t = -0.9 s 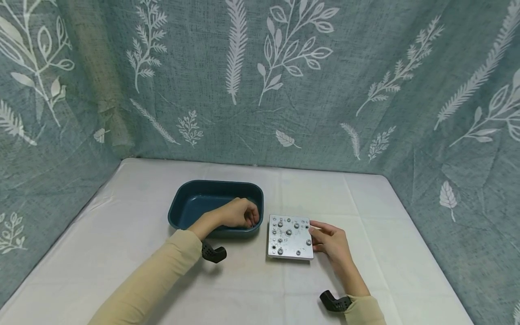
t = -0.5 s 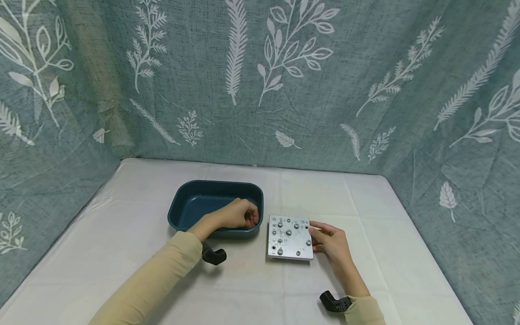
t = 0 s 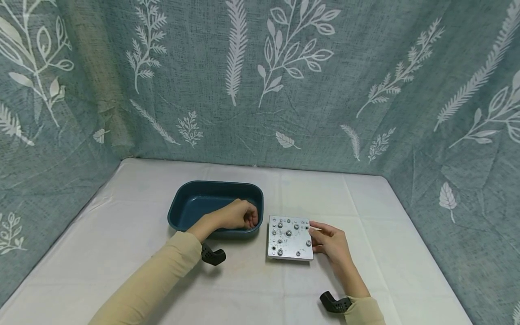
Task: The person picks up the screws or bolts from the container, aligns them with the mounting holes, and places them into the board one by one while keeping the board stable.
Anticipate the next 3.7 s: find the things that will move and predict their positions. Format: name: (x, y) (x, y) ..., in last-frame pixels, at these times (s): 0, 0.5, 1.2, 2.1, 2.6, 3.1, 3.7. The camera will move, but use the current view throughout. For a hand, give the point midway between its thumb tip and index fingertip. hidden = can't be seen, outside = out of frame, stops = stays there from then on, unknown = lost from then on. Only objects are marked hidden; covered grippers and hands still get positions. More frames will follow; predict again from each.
small metal screw: hidden hidden hidden (264, 208) (274, 232) (275, 246) (274, 247)
left hand: (242, 224) (242, 222) (248, 215) (253, 205) (265, 226) (268, 239) (267, 240)

